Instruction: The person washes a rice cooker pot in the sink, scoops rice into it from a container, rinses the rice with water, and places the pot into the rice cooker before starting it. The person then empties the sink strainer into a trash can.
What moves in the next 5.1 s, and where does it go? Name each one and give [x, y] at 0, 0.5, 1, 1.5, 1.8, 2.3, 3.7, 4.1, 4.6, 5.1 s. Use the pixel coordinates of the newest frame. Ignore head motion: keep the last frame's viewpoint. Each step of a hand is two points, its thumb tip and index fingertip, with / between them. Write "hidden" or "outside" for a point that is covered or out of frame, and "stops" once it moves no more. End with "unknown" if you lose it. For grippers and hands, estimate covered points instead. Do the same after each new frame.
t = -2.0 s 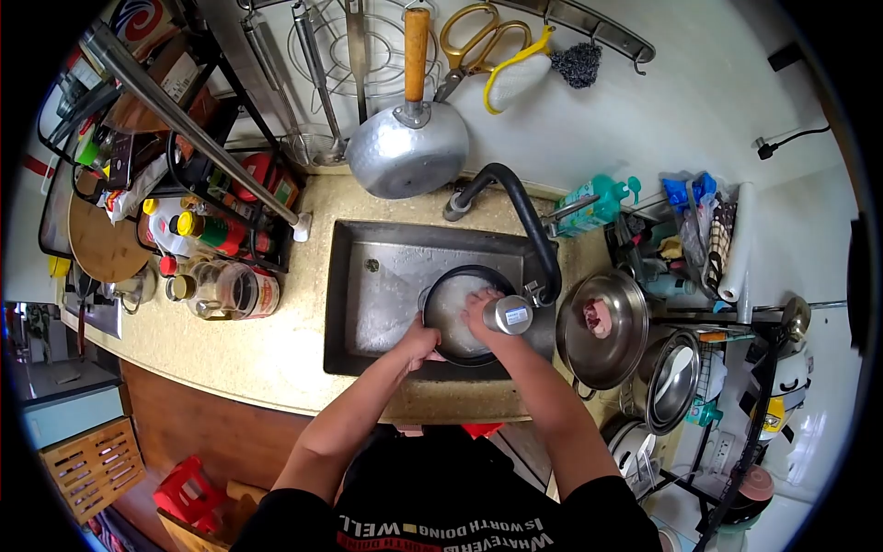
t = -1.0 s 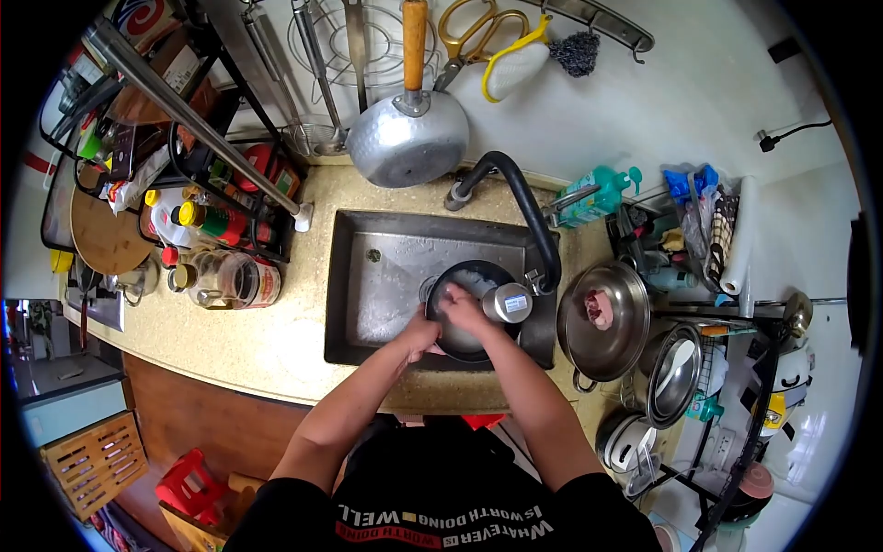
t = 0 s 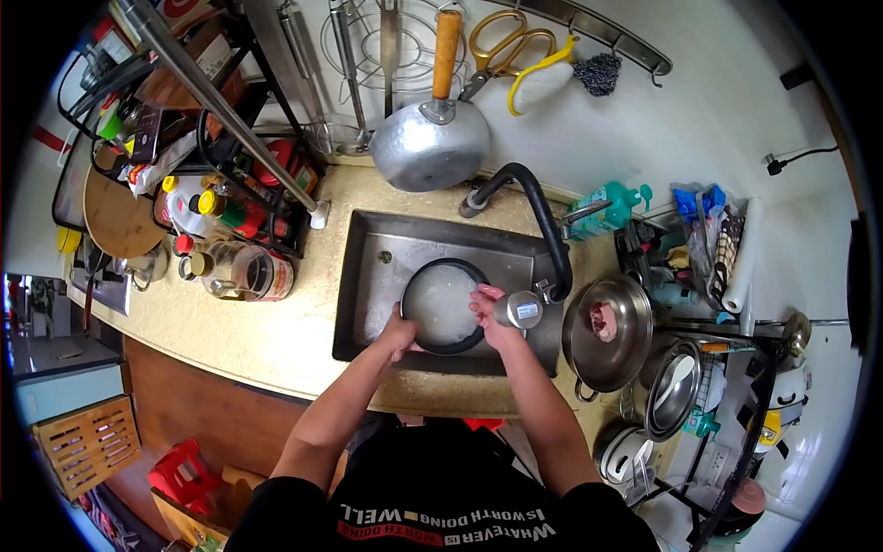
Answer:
rice cooker inner pot: [446, 305] [390, 289] [379, 277] [374, 278] [370, 274] [369, 273] [374, 274] [373, 272] [392, 278] [465, 293]
left hand: [422, 325]/[409, 303] [366, 315]/[344, 289] [344, 305]/[322, 273] [339, 307]/[312, 272] [335, 305]/[307, 267] [331, 305]/[304, 265] [335, 307]/[307, 265] [335, 307]/[308, 264] [367, 308]/[337, 277] [446, 321]/[431, 306]
right hand: [477, 296]/[477, 289] [486, 279]/[484, 291] [488, 288]/[487, 296] [495, 295]/[492, 297] [486, 303]/[489, 299] [484, 302]/[486, 299] [488, 304]/[488, 303] [489, 304]/[489, 303] [482, 302]/[480, 299] [515, 301]/[515, 297]

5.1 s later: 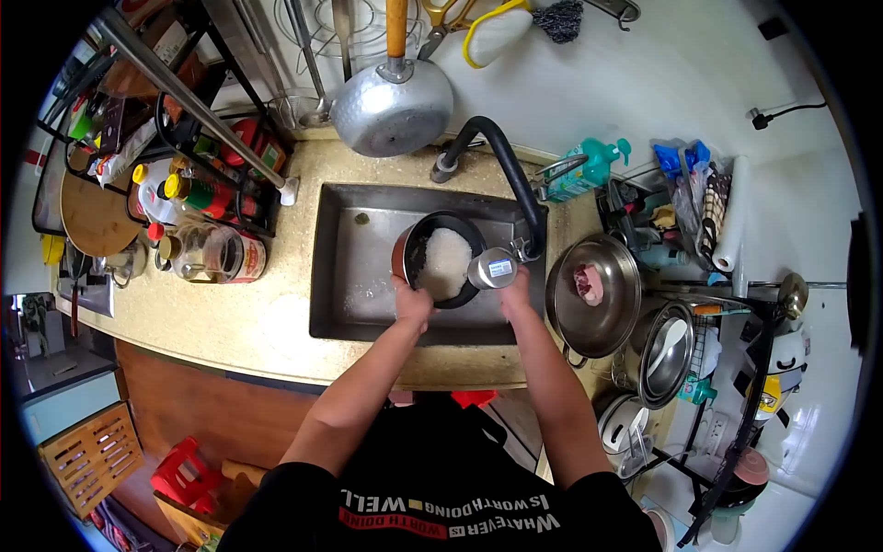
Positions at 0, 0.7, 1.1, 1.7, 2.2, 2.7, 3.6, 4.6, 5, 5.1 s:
rice cooker inner pot: [440, 259] [455, 285] [472, 255] [442, 238] [458, 271] [389, 284] [456, 277] [381, 295] [392, 308] [405, 312]
left hand: [422, 289]/[407, 276] [430, 309]/[424, 294] [450, 282]/[434, 266] [424, 267]/[412, 255] [432, 287]/[424, 276] [360, 312]/[351, 290] [430, 290]/[422, 276] [341, 310]/[344, 288] [353, 330]/[359, 318] [365, 331]/[371, 322]
right hand: [493, 265]/[492, 260] [492, 212]/[487, 207] [517, 233]/[513, 227] [493, 243]/[491, 238] [496, 192]/[503, 173] [489, 159]/[486, 145] [484, 159]/[480, 145] [480, 326]/[489, 319] [452, 384]/[462, 368] [468, 395]/[471, 383]

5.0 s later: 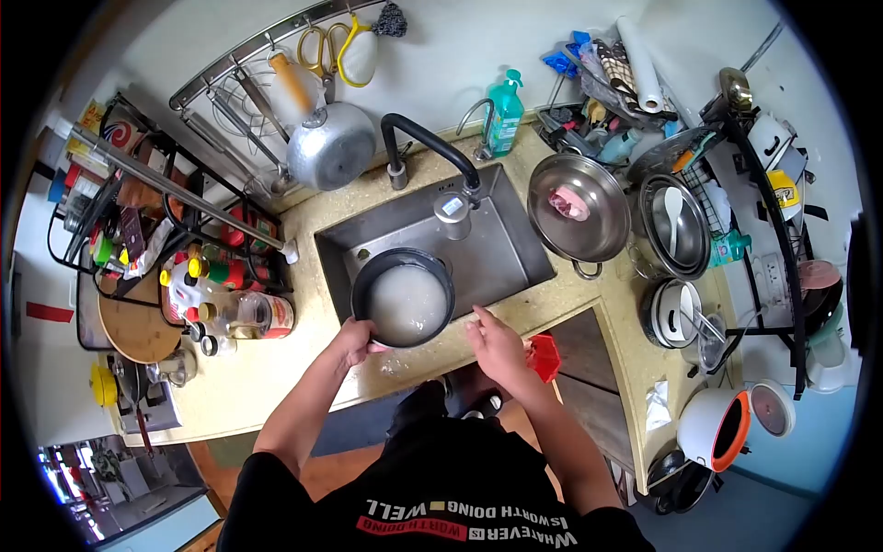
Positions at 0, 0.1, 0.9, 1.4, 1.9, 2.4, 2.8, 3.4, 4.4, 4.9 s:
rice cooker inner pot: [403, 297] [416, 296] [484, 315] [691, 419] [751, 449] [745, 436] [737, 433] [733, 432] [738, 435] hidden
left hand: [377, 327]/[381, 317] [388, 324]/[393, 317] [426, 332]/[428, 313] [655, 410]/[655, 397] [743, 433]/[750, 423] [741, 418]/[745, 410] [732, 415]/[737, 403] [735, 412]/[736, 402] [741, 410]/[739, 404] [733, 404]/[732, 395]
right hand: [471, 326]/[477, 313] [492, 332]/[493, 323] [547, 348]/[553, 342] [703, 446]/[713, 435] [747, 470]/[750, 465] [741, 459]/[742, 457] [731, 456]/[729, 456] [729, 451]/[724, 452] [764, 446]/[762, 447] [738, 462]/[751, 458]

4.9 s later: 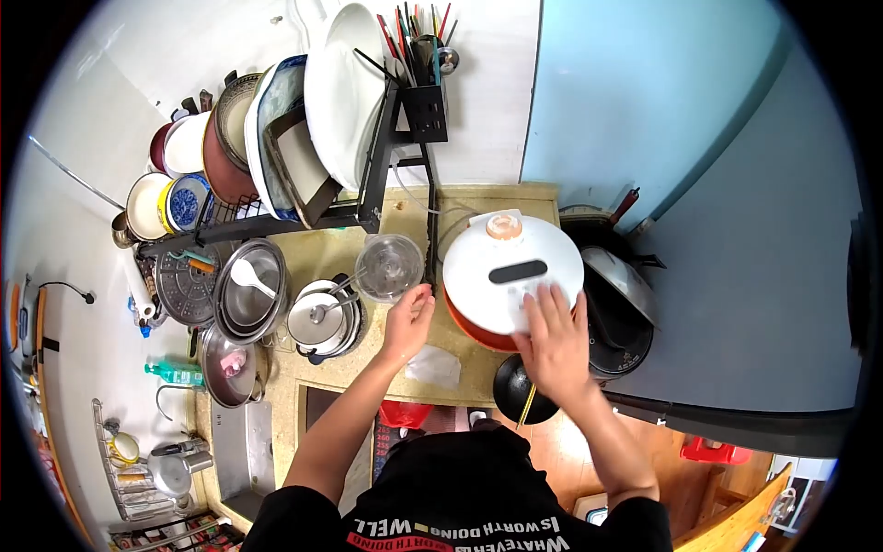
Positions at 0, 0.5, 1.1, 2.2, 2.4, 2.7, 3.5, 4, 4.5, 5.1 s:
white power plug with cord: hidden [400, 158] [392, 163] [360, 151] [355, 152] [354, 149] [351, 143] hidden hidden hidden
left hand: [431, 297]/[428, 287] [404, 188]/[409, 190] [383, 163]/[392, 168] [347, 147]/[362, 160] [340, 147]/[355, 159] [342, 145]/[357, 157] [347, 142]/[344, 157] [450, 396]/[430, 397] [404, 494]/[395, 492] [385, 513]/[381, 514]
right hand: [518, 334]/[536, 296] [513, 368]/[535, 332] [492, 370]/[514, 339] [482, 357]/[507, 326] [482, 357]/[506, 326] [482, 357]/[506, 326] [482, 363]/[506, 327] [504, 373]/[530, 342] [516, 358]/[538, 326] [504, 351]/[529, 316]

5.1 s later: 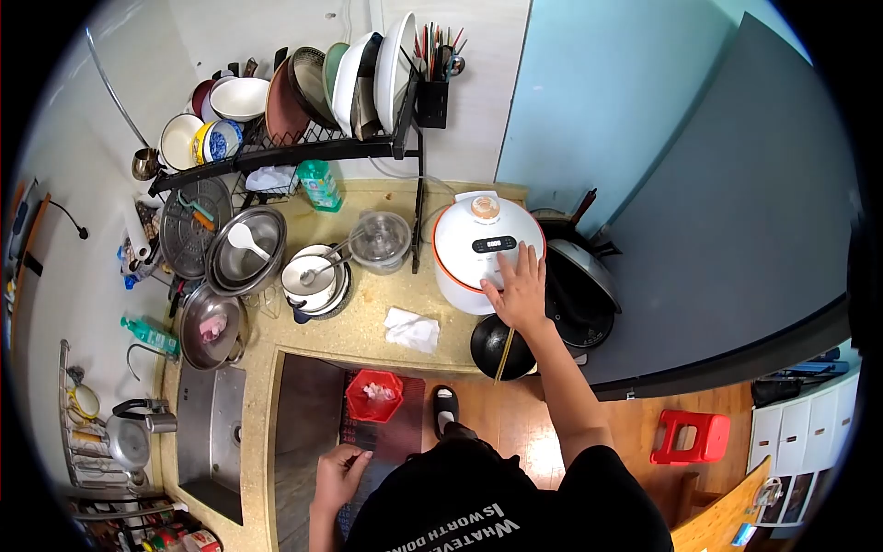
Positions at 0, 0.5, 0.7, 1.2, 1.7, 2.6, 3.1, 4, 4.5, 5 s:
white and orange rice cooker: [487, 251] [487, 251] [487, 251] [487, 251] [487, 252] [482, 234] stops
black bowl with chopsticks: [504, 348] [504, 348] [504, 348] [504, 348] [504, 348] [504, 348] [504, 348] [499, 336] stops
left hand: [369, 455]/[363, 457] [371, 445]/[369, 449] [369, 443]/[367, 446] [368, 439]/[366, 443] [375, 433]/[374, 431] [420, 212]/[430, 219] [401, 287]/[405, 281] [327, 443]/[339, 439] [322, 458]/[330, 451] [295, 524]/[297, 504]
right hand: [486, 281]/[506, 254] [482, 283]/[499, 255] [479, 282]/[496, 254] [483, 280]/[505, 249] [512, 267]/[535, 246] [528, 233]/[526, 233] [549, 296]/[563, 290] [517, 343]/[538, 332] [498, 337]/[533, 317] [341, 501]/[314, 476]

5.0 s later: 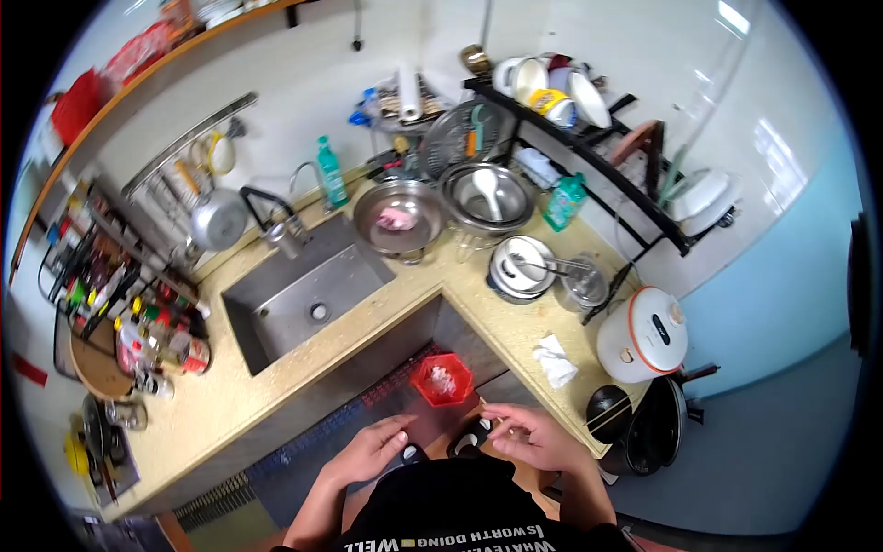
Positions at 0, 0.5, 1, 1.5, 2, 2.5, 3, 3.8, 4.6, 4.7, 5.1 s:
metal sink strainer: [319, 312] [319, 312] [319, 312] [319, 312] [316, 312] [320, 311] [299, 293] [448, 351] [444, 369] [454, 361] [402, 356]
left hand: [404, 437]/[412, 420] [286, 483]/[284, 468] [281, 447]/[266, 436] [275, 432]/[272, 431] [268, 427]/[265, 424] [262, 417]/[260, 417] [249, 409]/[246, 401] [354, 434]/[353, 425] [377, 436]/[374, 431] [375, 433]/[372, 427] [325, 407]/[329, 396]
right hand: [500, 446]/[492, 411] [363, 419]/[361, 412] [322, 347]/[325, 342] [321, 300]/[325, 294] [321, 313]/[315, 305] [327, 305]/[328, 296] [309, 289]/[311, 288] [454, 356]/[457, 355] [449, 373]/[449, 371] [454, 366]/[456, 365] [408, 365]/[413, 365]

